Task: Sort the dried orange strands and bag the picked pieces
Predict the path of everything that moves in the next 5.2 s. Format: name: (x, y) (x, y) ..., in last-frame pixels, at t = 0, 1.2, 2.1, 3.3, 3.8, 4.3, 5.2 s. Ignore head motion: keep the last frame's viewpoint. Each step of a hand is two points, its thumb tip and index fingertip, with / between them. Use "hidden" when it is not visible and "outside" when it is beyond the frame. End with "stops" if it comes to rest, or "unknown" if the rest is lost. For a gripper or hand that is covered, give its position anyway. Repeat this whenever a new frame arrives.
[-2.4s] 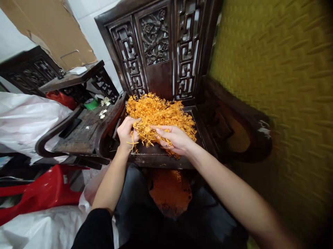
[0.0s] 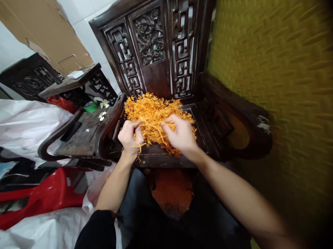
translucent plastic bag of orange pieces: (96, 187) (96, 187) (96, 187) hidden (107, 192) (106, 188) (101, 177)
orange branched sprig: (148, 129) (168, 174) hidden hidden hidden hidden hidden
handful of picked orange pieces: hidden (211, 104) (148, 151) hidden hidden hidden hidden
left hand: (138, 127)/(141, 126) (168, 158)/(166, 160) (152, 153)/(142, 134) unknown
right hand: (164, 123)/(164, 124) (204, 97)/(206, 103) (149, 143)/(151, 145) (141, 134)/(135, 135) (148, 139)/(146, 138) (159, 134)/(158, 132) (170, 139)/(167, 124)

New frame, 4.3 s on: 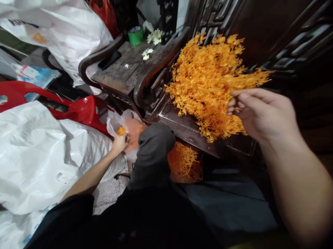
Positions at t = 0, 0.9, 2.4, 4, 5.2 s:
pile of orange strands: (213, 84) (208, 77) (211, 80) (232, 61) (220, 83)
translucent plastic bag of orange pieces: (126, 129) (135, 117) stops
long orange branched sprig: hidden hidden hidden (251, 77) outside
left hand: (128, 140)/(130, 138) (219, 103)/(220, 98) (204, 107)/(207, 106) (308, 48)/(307, 32) unknown
right hand: (233, 98)/(231, 96) (217, 115)/(225, 96) (204, 114)/(201, 108) (221, 74)/(217, 73) (244, 93)/(253, 84)

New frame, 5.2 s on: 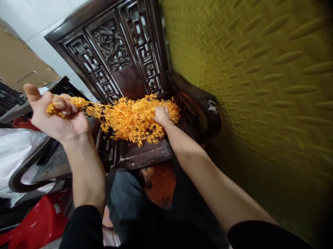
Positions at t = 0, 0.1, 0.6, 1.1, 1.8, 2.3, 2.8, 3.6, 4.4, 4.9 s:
long orange branched sprig: (81, 106) (83, 104) (99, 83) (133, 66) (145, 58) (146, 69) (152, 103) (140, 130) (135, 136) (135, 133)
left hand: (51, 96)/(33, 87) (51, 94)/(34, 84) (71, 70)/(71, 67) (94, 75)/(97, 66) (143, 105)/(136, 98) (146, 121)/(143, 111) unknown
right hand: (154, 117)/(154, 111) (155, 117)/(155, 111) (146, 119)/(147, 97) (149, 72)/(143, 78) (149, 35)/(143, 51) (149, 70)/(149, 83) (137, 110)/(142, 113) (138, 127)/(144, 131) (130, 127)/(135, 131) (132, 122)/(138, 125)

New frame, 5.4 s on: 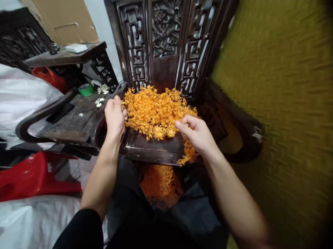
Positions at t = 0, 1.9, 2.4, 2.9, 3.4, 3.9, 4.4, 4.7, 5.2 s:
long orange branched sprig: (185, 142) (169, 155) (162, 155) (165, 153) (162, 143) (168, 148) (171, 147) (166, 147) (159, 151)
left hand: (122, 98)/(123, 109) (134, 124)/(140, 131) (167, 141)/(166, 143) (152, 138)/(159, 133) (165, 144)/(164, 140) (166, 149)/(167, 153) (157, 143)/(164, 133) (171, 147)/(169, 145) (157, 138)/(156, 143)
right hand: (174, 122)/(182, 130) (180, 144)/(175, 143) (168, 140)/(167, 146) (181, 129)/(175, 131) (168, 142)/(167, 129) (167, 138)/(169, 141) (187, 128)/(185, 131) (179, 132)/(176, 137) (160, 149)/(165, 150)

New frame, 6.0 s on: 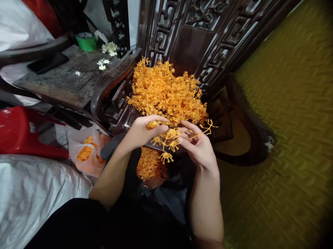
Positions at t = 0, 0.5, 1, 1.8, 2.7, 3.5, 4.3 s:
long orange branched sprig: (174, 136) (173, 142) (168, 140) (172, 138) (184, 128) (190, 130) (177, 135)
left hand: (167, 127)/(168, 122) (177, 144)/(171, 145) (151, 108)/(152, 117) (179, 141)/(174, 143) (160, 116)/(166, 117) (165, 118)/(167, 116) (167, 134)/(166, 136)
right hand: (179, 139)/(182, 122) (176, 139)/(180, 124) (177, 139)/(176, 141) (174, 141)/(173, 141) (185, 130)/(184, 133) (189, 133)/(189, 136) (174, 140)/(179, 146)

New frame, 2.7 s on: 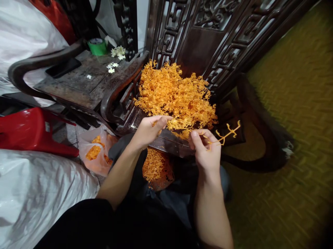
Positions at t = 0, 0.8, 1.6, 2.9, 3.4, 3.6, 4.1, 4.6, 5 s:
translucent plastic bag of orange pieces: (97, 150) (97, 150) (97, 150) (99, 154) (99, 155) (99, 155) (98, 156) (88, 155) (88, 155)
long orange branched sprig: (193, 131) (198, 133) (184, 138) hidden (200, 139) (200, 141) (211, 144) (232, 115) hidden
left hand: (167, 118)/(173, 119) (173, 120)/(175, 119) (175, 136)/(173, 139) (92, 133)/(93, 134) unknown
right hand: (193, 133)/(192, 135) (198, 136)/(197, 139) (181, 142)/(186, 149) unknown

